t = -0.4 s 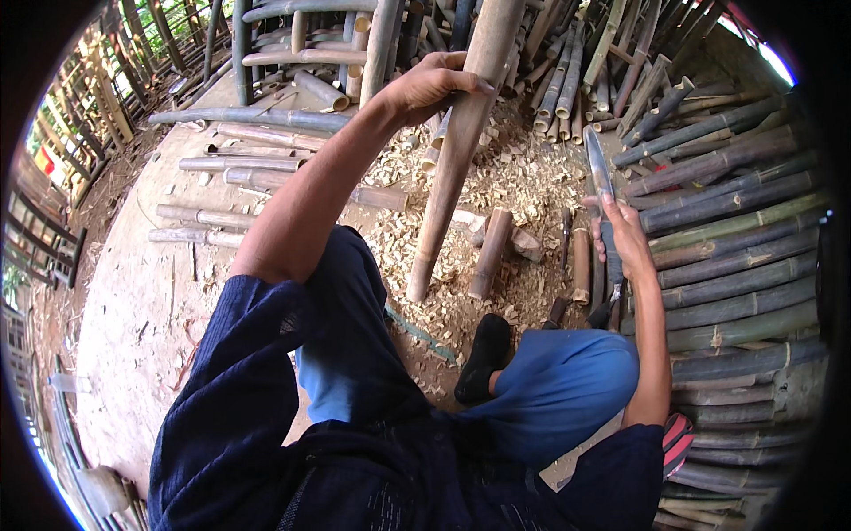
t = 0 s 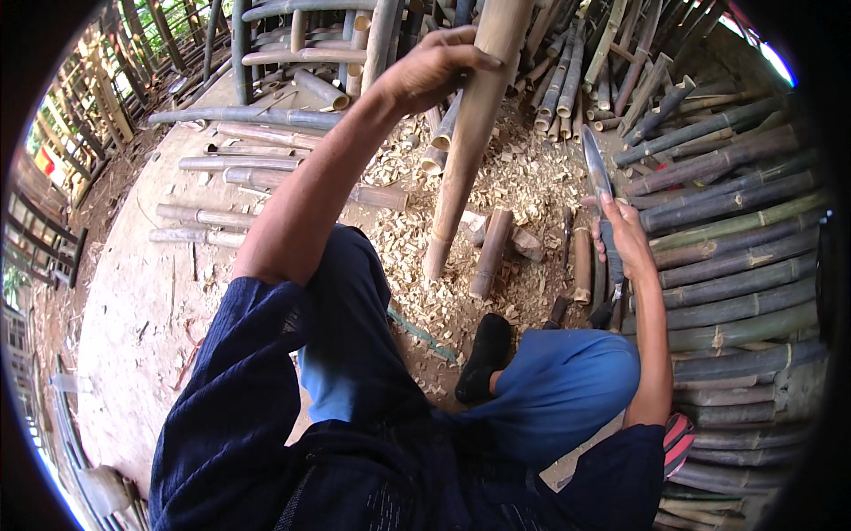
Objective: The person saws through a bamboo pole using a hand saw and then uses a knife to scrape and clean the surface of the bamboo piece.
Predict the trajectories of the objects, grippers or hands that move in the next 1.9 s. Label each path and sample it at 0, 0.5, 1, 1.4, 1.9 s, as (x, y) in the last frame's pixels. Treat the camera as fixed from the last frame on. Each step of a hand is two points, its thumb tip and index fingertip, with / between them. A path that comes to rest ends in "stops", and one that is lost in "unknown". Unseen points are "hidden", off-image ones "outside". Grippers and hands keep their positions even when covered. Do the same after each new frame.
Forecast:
long tan bamboo pole: (475, 119) (476, 121) (480, 125) (484, 132) (497, 111)
left hand: (500, 68)/(504, 52) (512, 87)/(503, 60) (524, 95)/(509, 64) (530, 105)/(509, 69) (512, 108)/(515, 78)
right hand: (603, 193)/(585, 204) (602, 196)/(584, 210) (601, 197)/(583, 211) (599, 199)/(583, 212) (596, 214)/(588, 219)

